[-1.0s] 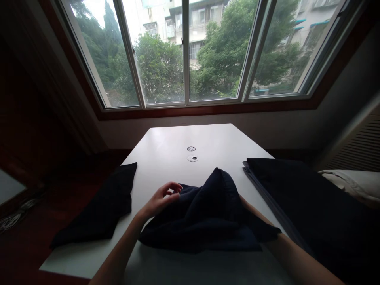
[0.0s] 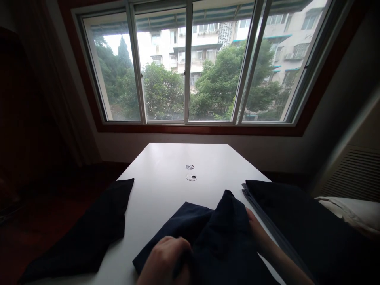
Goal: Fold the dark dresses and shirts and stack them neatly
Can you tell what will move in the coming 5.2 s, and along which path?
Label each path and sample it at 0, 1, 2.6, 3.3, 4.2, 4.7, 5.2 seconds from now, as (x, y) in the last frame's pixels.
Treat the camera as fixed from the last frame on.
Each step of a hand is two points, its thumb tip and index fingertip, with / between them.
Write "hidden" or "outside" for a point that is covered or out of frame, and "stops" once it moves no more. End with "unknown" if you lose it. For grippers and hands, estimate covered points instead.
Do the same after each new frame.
navy short-sleeved button-up shirt: (211, 241) (197, 188) (189, 185) (189, 185) (193, 185) (191, 184) (192, 187)
left hand: (189, 258)/(192, 256) (175, 147)/(172, 138) (147, 181)/(145, 181) (147, 185)/(147, 181) (150, 189)/(151, 188) (149, 188)/(149, 187) (152, 189)/(149, 186)
right hand: (230, 208)/(230, 212) (208, 141)/(209, 136) (197, 185)/(197, 180) (197, 185)/(198, 179) (232, 199)/(227, 193) (198, 229)/(190, 230) (220, 209)/(213, 198)

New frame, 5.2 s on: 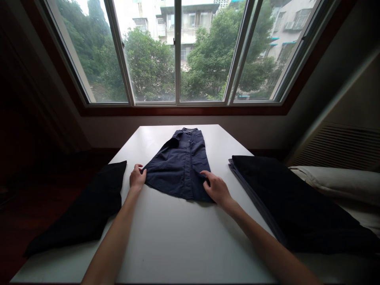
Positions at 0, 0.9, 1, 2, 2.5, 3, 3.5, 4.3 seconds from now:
navy short-sleeved button-up shirt: (183, 165) (187, 169) (187, 171) (185, 170) (185, 171) (185, 171) (184, 172) (183, 176)
left hand: (145, 169)/(142, 167) (143, 179)/(145, 179) (142, 180)/(145, 179) (153, 179)/(151, 173) (146, 177)/(147, 174) (140, 178)/(145, 175) (138, 180)/(146, 178) (139, 179)/(141, 174)
right hand: (208, 181)/(202, 173) (238, 183)/(231, 183) (236, 181)/(229, 180) (213, 180)/(213, 174) (213, 179)/(214, 173) (211, 179)/(209, 175) stops

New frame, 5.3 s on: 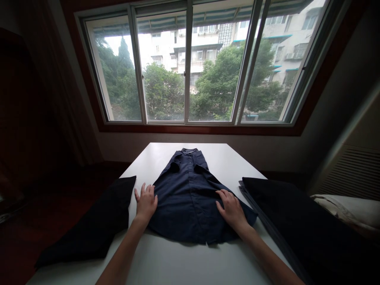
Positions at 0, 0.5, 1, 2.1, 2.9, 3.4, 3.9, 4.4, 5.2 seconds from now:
right hand: (219, 200)/(217, 192) (219, 199)/(219, 187) (218, 199)/(218, 187) (215, 200)/(216, 208) (201, 213)/(203, 221) (201, 242)/(204, 232) (208, 235)/(209, 236) (200, 229)/(202, 234) (202, 221)/(203, 226)

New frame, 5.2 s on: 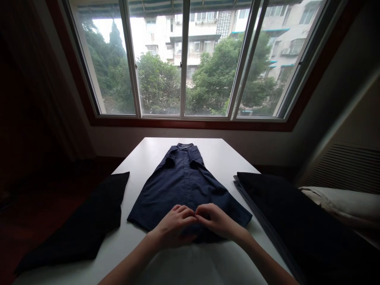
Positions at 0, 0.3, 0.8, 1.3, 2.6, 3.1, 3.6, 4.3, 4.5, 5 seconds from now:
navy short-sleeved button-up shirt: (185, 188) (185, 188) (185, 188) (186, 183) (185, 181) (184, 180) (184, 182) (183, 184) (184, 190) (184, 190)
left hand: (196, 239)/(197, 226) (200, 248)/(196, 241) (184, 173)/(184, 175) (177, 156)/(178, 154) (173, 157)/(168, 152) (158, 149)/(159, 146) (143, 157)/(145, 154) (172, 166)/(172, 162) (169, 165)/(169, 163) (159, 197)/(159, 189)
right hand: (197, 217)/(197, 222) (202, 203)/(202, 207) (196, 163)/(195, 165) (189, 159)/(189, 155) (199, 155)/(199, 153) (207, 155)/(203, 149) (230, 158)/(230, 153) (197, 170)/(195, 166) (199, 170)/(198, 167) (207, 204)/(205, 195)

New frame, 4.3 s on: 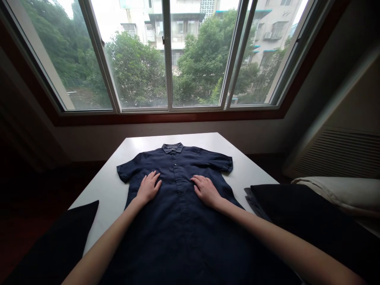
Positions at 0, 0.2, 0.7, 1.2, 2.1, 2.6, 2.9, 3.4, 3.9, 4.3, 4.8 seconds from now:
navy short-sleeved button-up shirt: (178, 203) (179, 212) (179, 212) (182, 223) (186, 256) (187, 270) (184, 262) (184, 265) stops
left hand: (161, 181)/(161, 175) (157, 182)/(157, 177) (142, 250)/(142, 230) (99, 277)/(114, 240) outside outside outside outside outside outside outside
right hand: (195, 185)/(191, 179) (198, 185)/(196, 179) (219, 255)/(212, 234) (272, 258)/(250, 230) outside/(285, 274) outside outside outside outside outside outside

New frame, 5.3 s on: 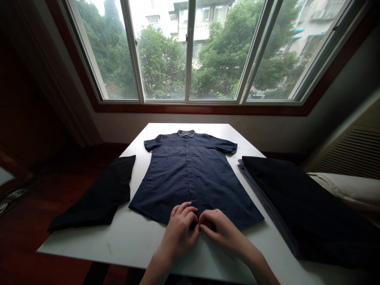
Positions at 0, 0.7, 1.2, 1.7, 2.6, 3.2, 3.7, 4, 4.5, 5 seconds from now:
left hand: (196, 226)/(200, 225) (194, 219)/(198, 220) (192, 217)/(195, 217) (192, 216)/(195, 218) (191, 215)/(195, 218) (195, 221)/(197, 222) (191, 217)/(195, 216) (191, 217)/(195, 216) (191, 224)/(197, 218) (154, 156)/(154, 157)
right hand: (202, 225)/(202, 230) (200, 220)/(202, 223) (201, 216)/(202, 220) (201, 213)/(204, 216) (205, 216)/(202, 219) (201, 225)/(200, 226) (200, 224)/(200, 228) (201, 227)/(200, 230) (202, 233)/(204, 238) (222, 165)/(223, 169)

